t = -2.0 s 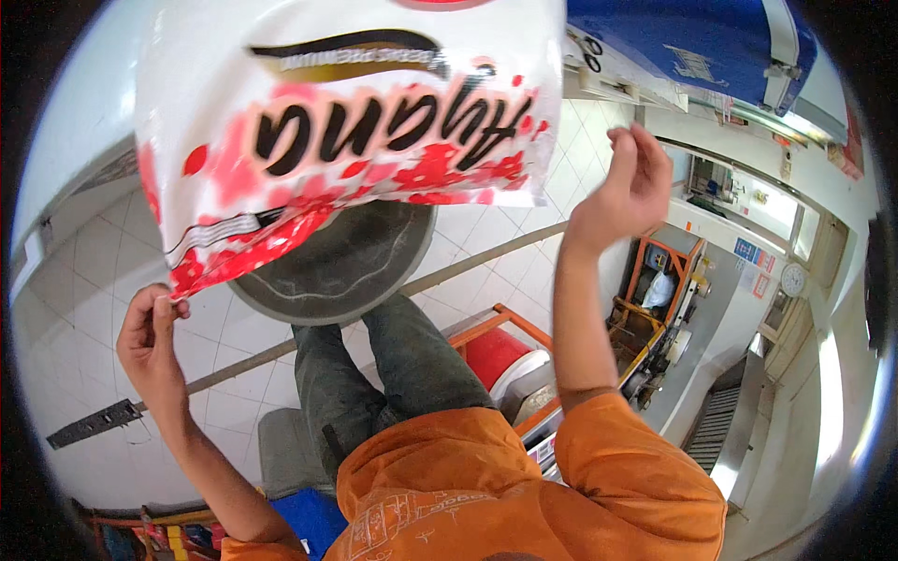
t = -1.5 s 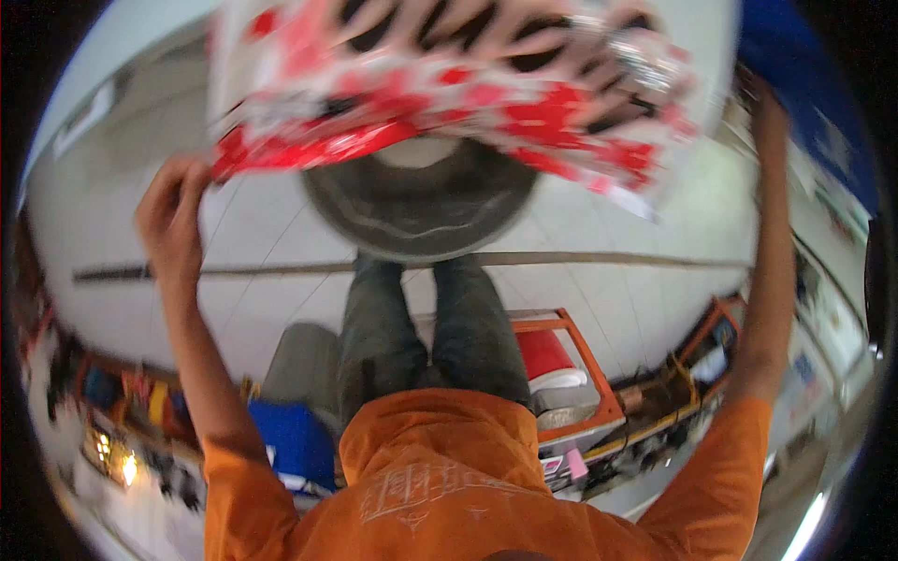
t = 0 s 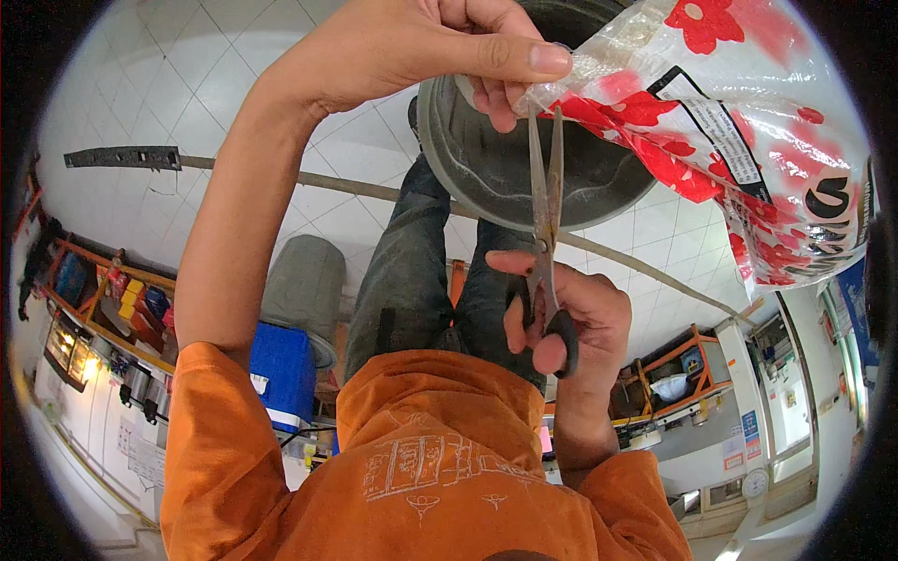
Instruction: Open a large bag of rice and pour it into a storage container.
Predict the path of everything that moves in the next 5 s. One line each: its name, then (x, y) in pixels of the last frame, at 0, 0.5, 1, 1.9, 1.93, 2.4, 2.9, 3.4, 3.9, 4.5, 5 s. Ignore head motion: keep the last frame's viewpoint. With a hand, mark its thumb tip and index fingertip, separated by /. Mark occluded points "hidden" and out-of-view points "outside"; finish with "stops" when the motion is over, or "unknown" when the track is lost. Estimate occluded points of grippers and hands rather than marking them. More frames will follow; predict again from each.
white and red rice bag: (744, 126) (742, 135) (777, 138) (781, 134) (782, 136) (738, 114) (738, 155) (752, 150) (749, 137) (760, 114) (749, 143)
black-handled scissors: (546, 259) (516, 227) (539, 209) (711, 320) (727, 329) (780, 285) hidden hidden hidden hidden hidden
left hand: (545, 64)/(531, 84) (532, 61)/(528, 87) (535, 54)/(538, 88) (521, 126)/(548, 85) (521, 124)/(550, 86) (435, 77)/(442, 57) (454, 68)/(445, 46) (482, 112)/(486, 120) (466, 129)/(451, 119) (542, 72)/(541, 76) (526, 87)/(535, 82)
right hand: (515, 372)/(504, 253) (457, 301)/(473, 231) (499, 314)/(486, 218) (657, 366)/(695, 272) (670, 370)/(710, 282) (774, 290)/(791, 277) (820, 218)/(827, 205) (840, 247)/(847, 240) (577, 206)/(596, 187) (613, 131)/(640, 120) (568, 130)/(535, 106)

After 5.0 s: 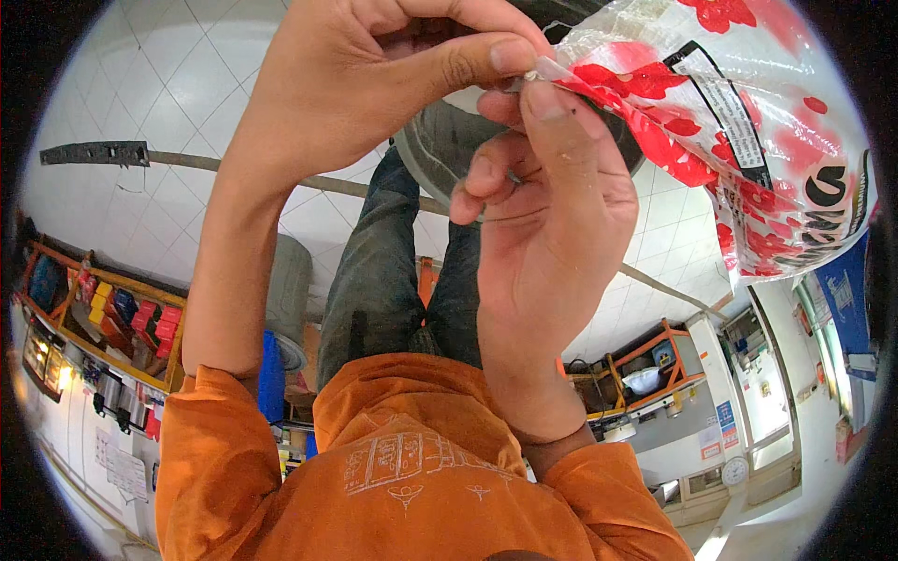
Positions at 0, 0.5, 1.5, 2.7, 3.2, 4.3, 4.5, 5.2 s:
white and red rice bag: (751, 119) (748, 128) (740, 137) (734, 143) (734, 130) (731, 126) (732, 133) (731, 141)
white stitching thread: (532, 76) (541, 82) (535, 88) (551, 101) (553, 105) (569, 105) (567, 103) (560, 96)
left hand: (517, 52)/(525, 51) (519, 60)/(528, 57) (512, 61)/(518, 53) (535, 63)/(531, 55) (521, 60)/(518, 52) (524, 70)/(521, 59) (529, 57)/(522, 50) (461, 76)/(470, 55)
right hand: (562, 97)/(525, 74) (576, 102)/(536, 88) (576, 108)/(538, 94) (552, 119)/(548, 110) (574, 140)/(572, 125) (573, 121)/(572, 116) (569, 126)/(570, 117) (566, 104)/(570, 93)

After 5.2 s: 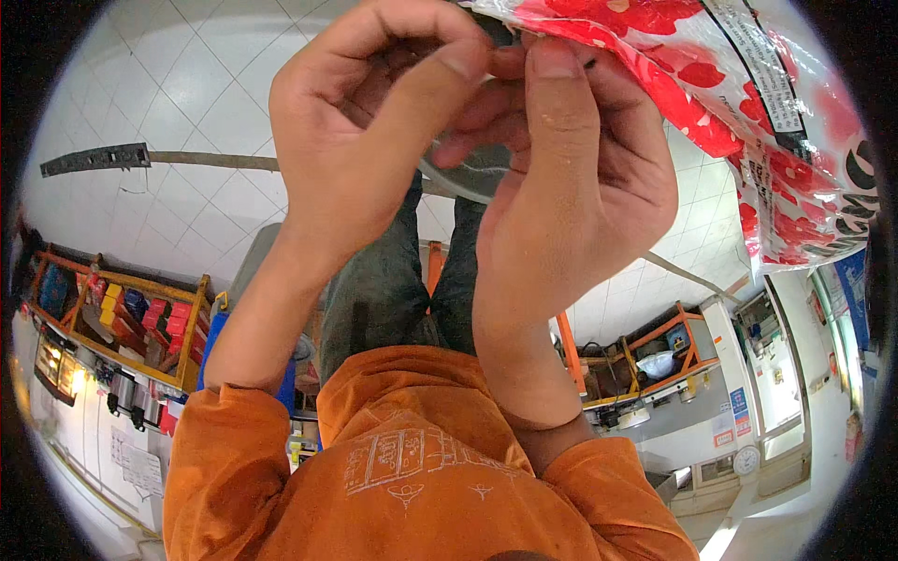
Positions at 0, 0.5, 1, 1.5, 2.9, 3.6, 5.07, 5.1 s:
white and red rice bag: (765, 98) (761, 102) (757, 115) (754, 108) (753, 92) (756, 108) (780, 143) (782, 144)
white stitching thread: (544, 49) (536, 42) (516, 46) (522, 34) hidden (584, 65) (586, 77) (584, 77)
left hand: (423, 37)/(436, 14) (518, 27)/(526, 19) (431, 54)/(435, 50) outside (497, 23)/(500, 30) outside (536, 31)/(547, 5) (538, 29)/(546, 1)
right hand: (548, 53)/(553, 41) (569, 64)/(551, 56) (572, 42)/(543, 29) unknown

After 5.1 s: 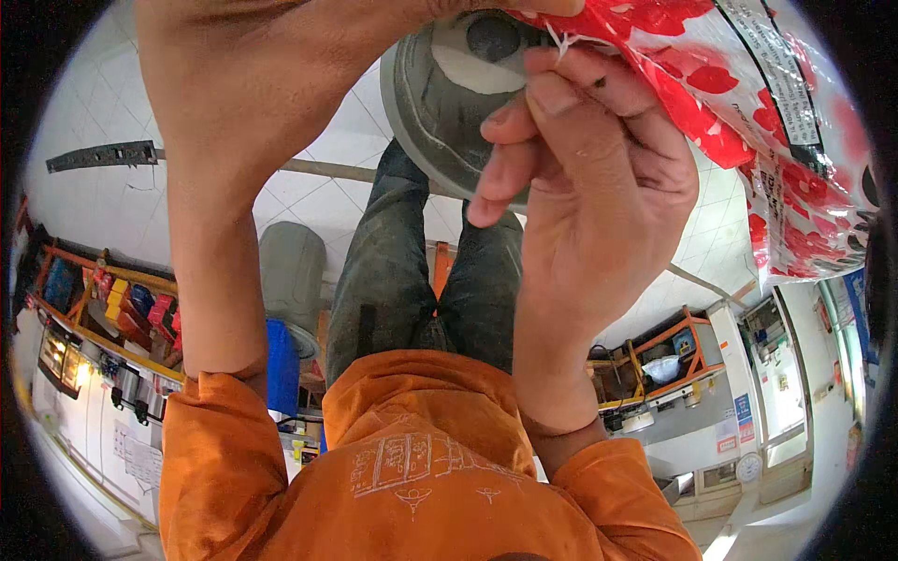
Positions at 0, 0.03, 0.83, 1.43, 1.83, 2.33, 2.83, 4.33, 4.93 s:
white and red rice bag: (772, 105) (774, 105) (737, 55) (741, 63) (745, 73) (747, 71) (750, 72) (770, 88) (783, 134)
white stitching thread: (563, 48) (560, 48) (553, 47) (548, 46) (604, 24) (571, 32) (578, 36) (625, 95) (668, 138)
left hand: (506, 4)/outside (506, 1)/outside (472, 1)/outside outside outside outside outside outside (467, 5)/outside
right hand: (569, 85)/(537, 47) (573, 82)/(539, 45) (607, 31)/(577, 13) (574, 61)/(545, 31) (574, 47)/(562, 27) (552, 29)/(548, 15) (606, 25)/outside (594, 115)/(584, 111) (667, 174)/(656, 148)

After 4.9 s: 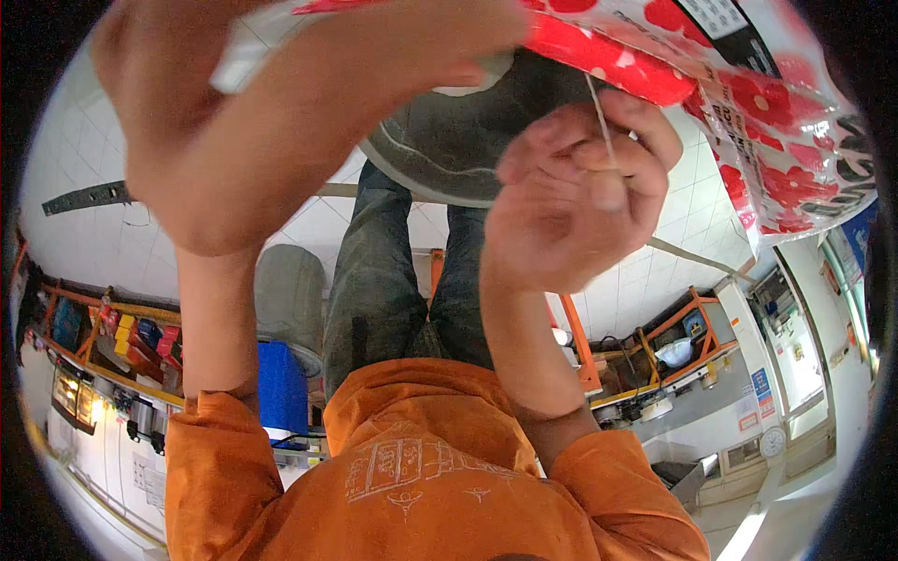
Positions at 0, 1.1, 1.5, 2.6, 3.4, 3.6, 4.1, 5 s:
white and red rice bag: (744, 84) (735, 140) (692, 97) (686, 61) (681, 88) (680, 92) (687, 38) hidden
white stitching thread: (600, 119) (586, 94) hidden hidden (561, 198) (538, 222) (542, 221) hidden
left hand: (356, 29)/outside outside (648, 107)/(612, 105) (648, 47)/(634, 120) (623, 43)/(621, 130) (613, 32)/(619, 123) (582, 15)/(578, 101) (578, 19)/(584, 80)
right hand: (602, 162)/(588, 134) (630, 140)/(615, 131) (585, 98)/(586, 70) (632, 89)/(608, 90) (536, 208)/(533, 227) (519, 230)/(519, 246) (551, 246)/(550, 238) unknown

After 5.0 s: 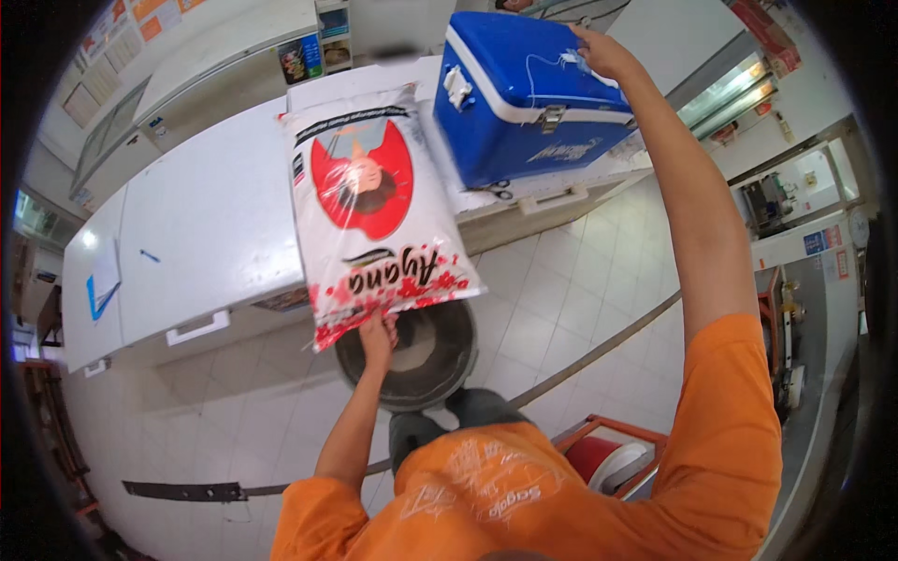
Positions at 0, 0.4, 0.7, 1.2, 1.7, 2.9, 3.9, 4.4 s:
white and red rice bag: (372, 203) (368, 218) (371, 222) (371, 236) (378, 256) (381, 276) (383, 298) (384, 302)
right hand: (570, 46)/(562, 23) (550, 171)/(550, 153) (486, 296)/(482, 280) (475, 297)/(468, 298) (485, 324)/(479, 320) (540, 382)/(540, 380) (458, 241)/(440, 252) (459, 248)/(440, 259)

